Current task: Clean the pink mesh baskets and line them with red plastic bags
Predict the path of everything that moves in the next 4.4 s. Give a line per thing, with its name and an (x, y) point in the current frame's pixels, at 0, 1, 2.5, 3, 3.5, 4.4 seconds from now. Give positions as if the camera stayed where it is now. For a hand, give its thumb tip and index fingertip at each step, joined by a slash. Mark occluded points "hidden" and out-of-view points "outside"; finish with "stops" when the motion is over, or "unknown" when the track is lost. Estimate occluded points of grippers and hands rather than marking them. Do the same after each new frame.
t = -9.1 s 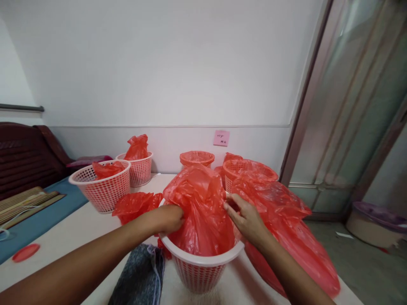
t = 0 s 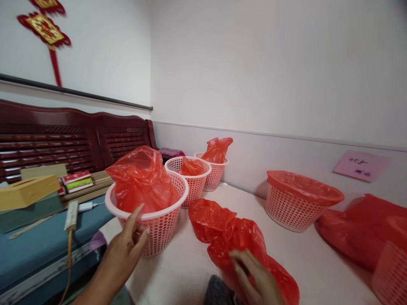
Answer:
pink mesh basket: (150, 214) (149, 215) hidden hidden (152, 218) (161, 220)
red plastic bag: (143, 180) (145, 183) hidden hidden (150, 188) (156, 185)
left hand: (148, 229)/(141, 208) (139, 229)/(132, 227) unknown
right hand: (236, 262)/(230, 257) (198, 180)/(199, 180) (203, 180)/(202, 180) (203, 180)/(202, 181) (202, 179)/(201, 180) (197, 204)/(196, 195)

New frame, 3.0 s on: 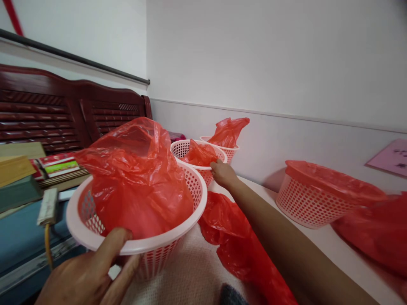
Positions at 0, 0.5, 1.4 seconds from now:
pink mesh basket: hidden (148, 225) (160, 217)
red plastic bag: hidden (145, 181) (154, 173)
right hand: (214, 169)/(212, 169) (212, 168)/(210, 168) (207, 200)/(205, 187)

